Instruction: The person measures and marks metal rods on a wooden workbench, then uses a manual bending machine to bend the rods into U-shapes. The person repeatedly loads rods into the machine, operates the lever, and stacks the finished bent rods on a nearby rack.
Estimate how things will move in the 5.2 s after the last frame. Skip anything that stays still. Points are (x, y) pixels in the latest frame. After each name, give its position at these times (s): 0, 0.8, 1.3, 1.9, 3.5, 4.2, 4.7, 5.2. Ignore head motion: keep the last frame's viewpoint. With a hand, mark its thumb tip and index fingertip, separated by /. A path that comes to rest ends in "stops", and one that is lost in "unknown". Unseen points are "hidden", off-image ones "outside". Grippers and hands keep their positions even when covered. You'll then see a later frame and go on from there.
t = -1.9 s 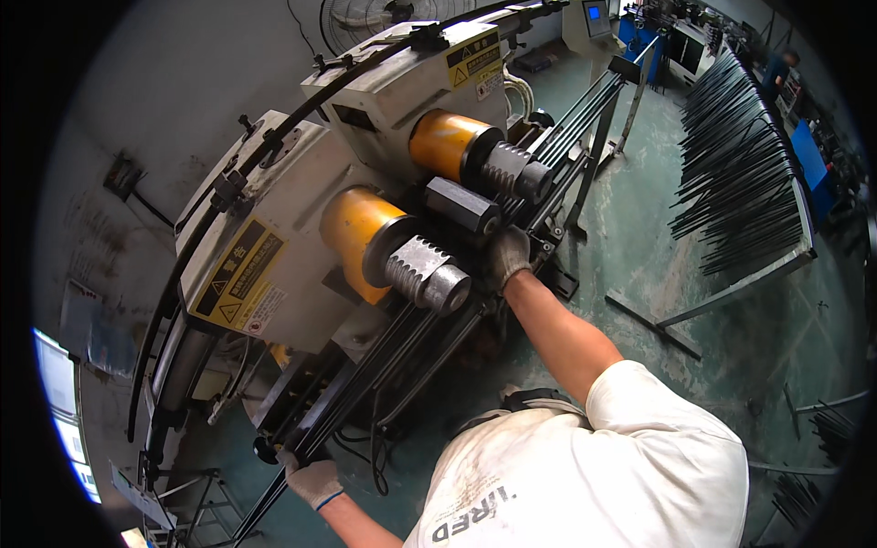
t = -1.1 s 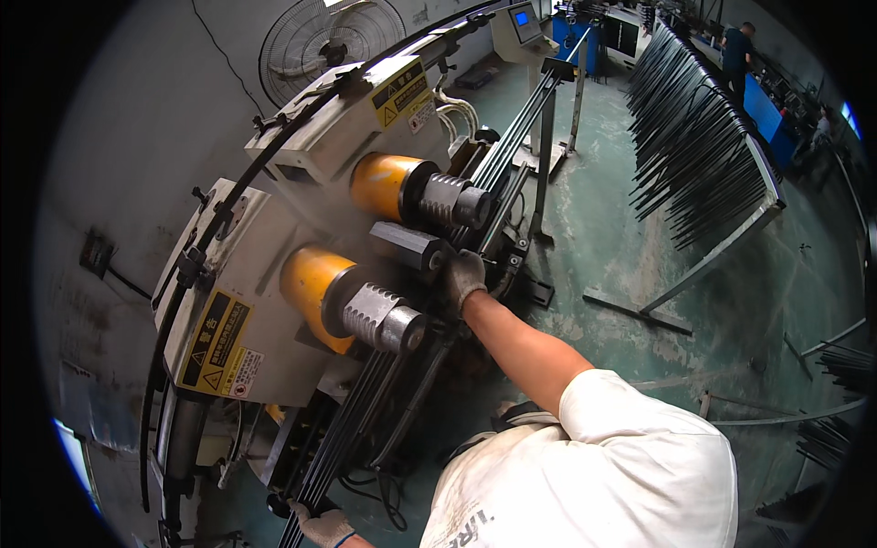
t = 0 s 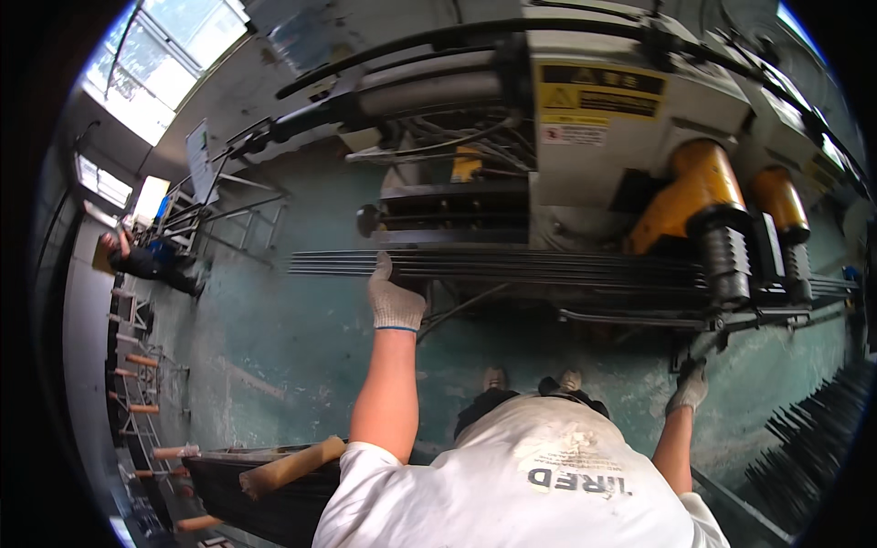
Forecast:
bundle of black metal rods: (603, 270) (634, 263) (649, 276) (634, 294) (634, 294) (709, 262) (710, 256) (696, 246)
left hand: (382, 251)/(402, 240) (300, 262)/(311, 251) (292, 259)/(305, 251) (374, 281)/(397, 279) (434, 253)/(447, 249) (369, 46)/(391, 50) outside (747, 16)/(736, 12)
right hand: (704, 360)/(694, 357) (624, 396)/(618, 404) (600, 385)/(595, 397) (623, 392)/(620, 404) (793, 338)/(792, 341) (841, 222)/(859, 217) unknown

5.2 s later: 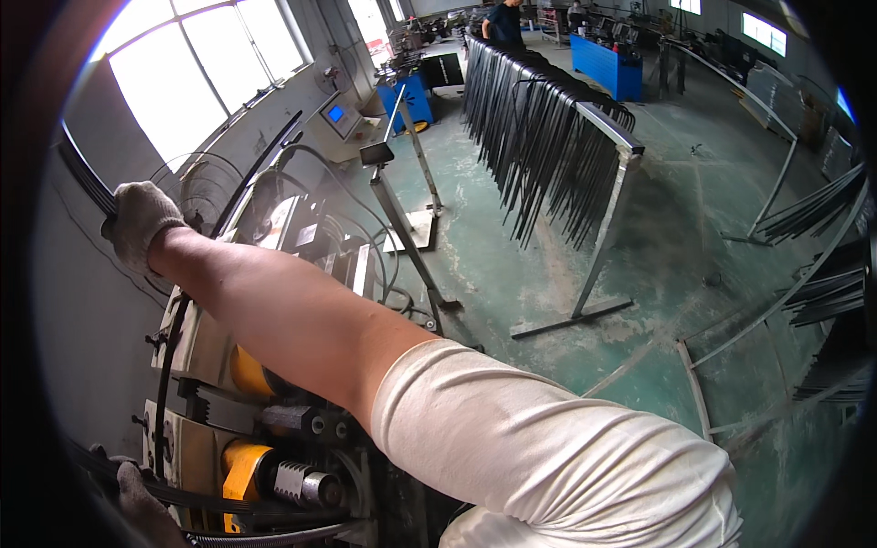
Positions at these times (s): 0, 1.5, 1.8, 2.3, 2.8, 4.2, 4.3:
bundle of black metal rods: (322, 445) (331, 442) (332, 440) (331, 446) (340, 451) (599, 147) (594, 137)
left hand: (116, 457)/(117, 450) (118, 476)/(123, 467) (133, 491)/(125, 475) (122, 500)/(129, 496) (125, 500)/(138, 495) (581, 364)/(569, 359) (584, 325)/(568, 321)
right hand: (113, 226)/(122, 221) (137, 214)/(151, 211) (139, 229)/(156, 222) (362, 386)/(363, 379) (333, 413)/(326, 404) (621, 135)/(620, 133) (611, 126)/(610, 125)

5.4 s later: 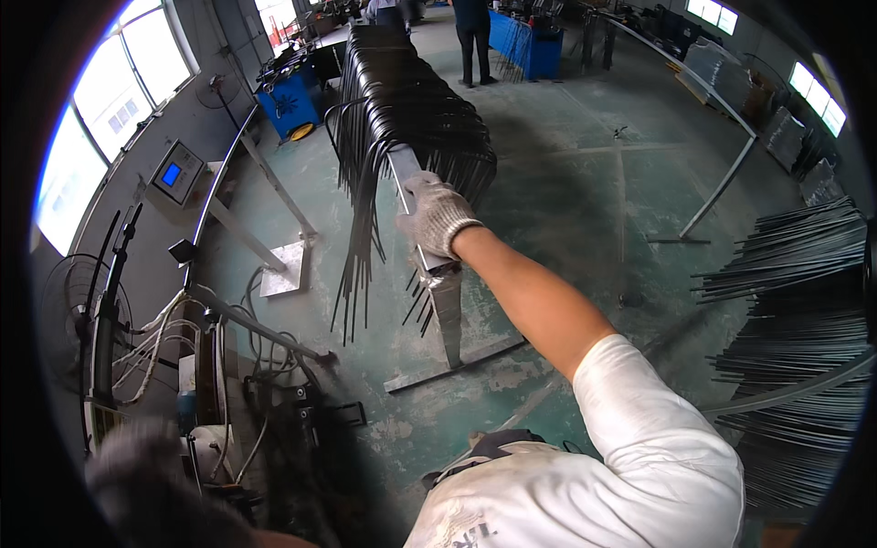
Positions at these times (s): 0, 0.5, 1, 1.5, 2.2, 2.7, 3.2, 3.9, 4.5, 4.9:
bundle of black metal rods: (384, 162) (384, 162) (384, 162) (387, 119) (376, 115) hidden hidden hidden hidden hidden
left hand: (126, 448)/(125, 383) (281, 160)/(278, 164) (379, 103)/(370, 102) (344, 188)/(347, 190) (342, 443)/(342, 447) (391, 498)/(395, 498) outside unknown
right hand: (400, 217)/(413, 187) (415, 228)/(422, 182) (407, 203)/(419, 157) (396, 149)/(413, 124) (377, 152)/(382, 122) (397, 148)/(402, 131) (379, 190)/(387, 187) outside outside outside

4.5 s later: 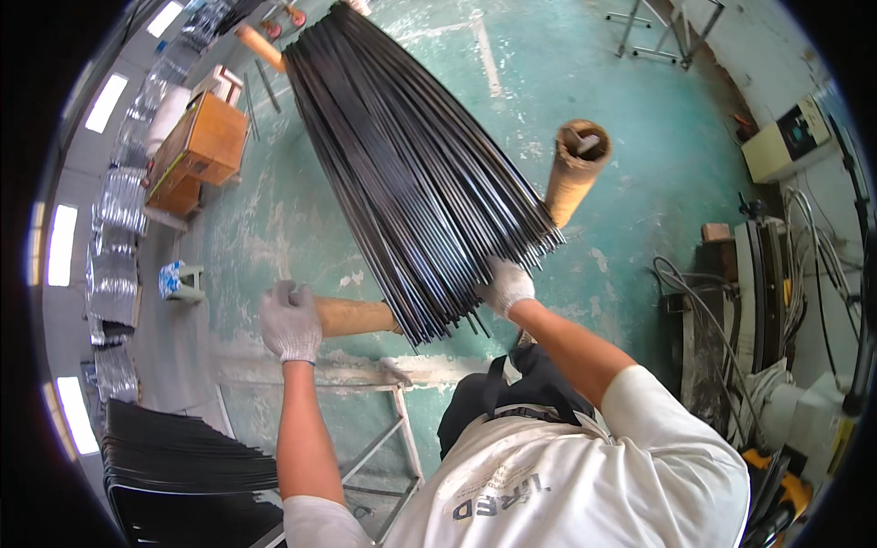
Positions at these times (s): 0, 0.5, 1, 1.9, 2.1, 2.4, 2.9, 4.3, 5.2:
right hand: (481, 287)/(495, 263) (441, 276)/(468, 257) (456, 261)/(471, 257) (452, 235)/(467, 255) (473, 227)/(480, 261) (467, 262)/(477, 274) (484, 257)/(491, 266) (487, 292)/(494, 310) (487, 295)/(491, 304)

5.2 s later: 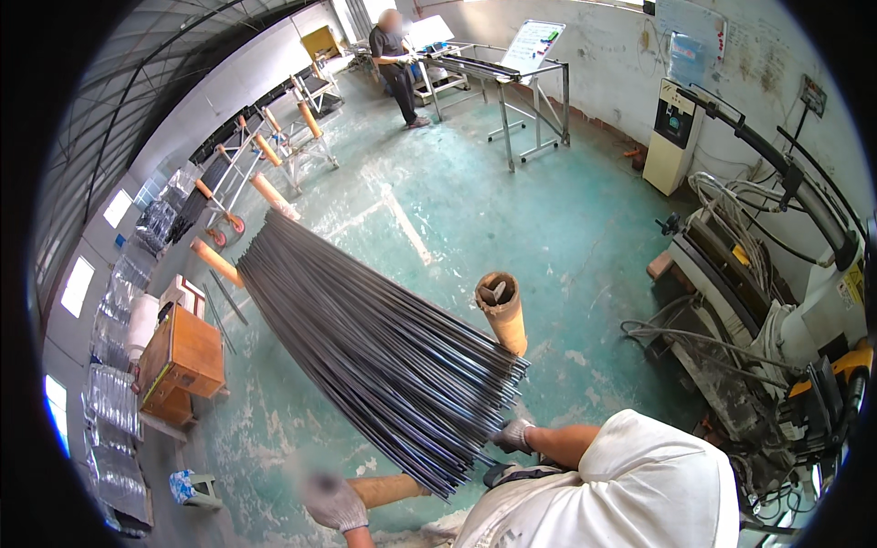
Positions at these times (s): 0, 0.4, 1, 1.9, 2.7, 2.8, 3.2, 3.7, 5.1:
left hand: (329, 476)/(321, 477) (331, 476)/(323, 475) (330, 476)/(321, 477) (331, 465)/(325, 472) (333, 466)/(324, 462) (333, 461)/(321, 459) (330, 459)/(321, 461) (331, 463)/(324, 470) (309, 467)/(306, 472)
right hand: (487, 436)/(494, 442) (502, 448)/(509, 455) (482, 445)/(492, 447) (499, 438)/(509, 433) (472, 244)/(485, 224) (462, 264)/(480, 248) (456, 286)/(467, 283) (458, 281)/(468, 286) (458, 289)/(458, 291)

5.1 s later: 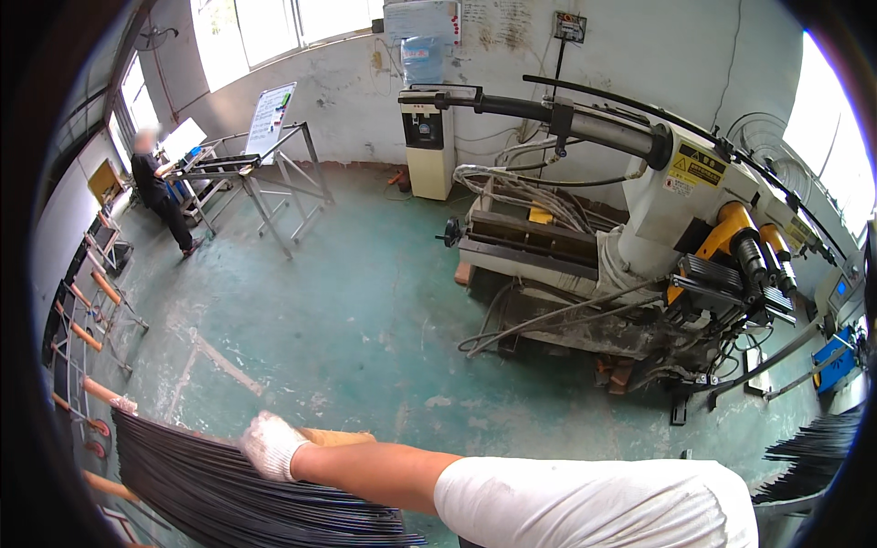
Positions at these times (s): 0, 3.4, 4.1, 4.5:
left hand: outside outside (246, 449)/(255, 457) (256, 470)/(257, 479)
right hand: (259, 454)/(262, 453) (258, 460)/(256, 455) (553, 115)/(560, 113) (591, 107)/(596, 113)

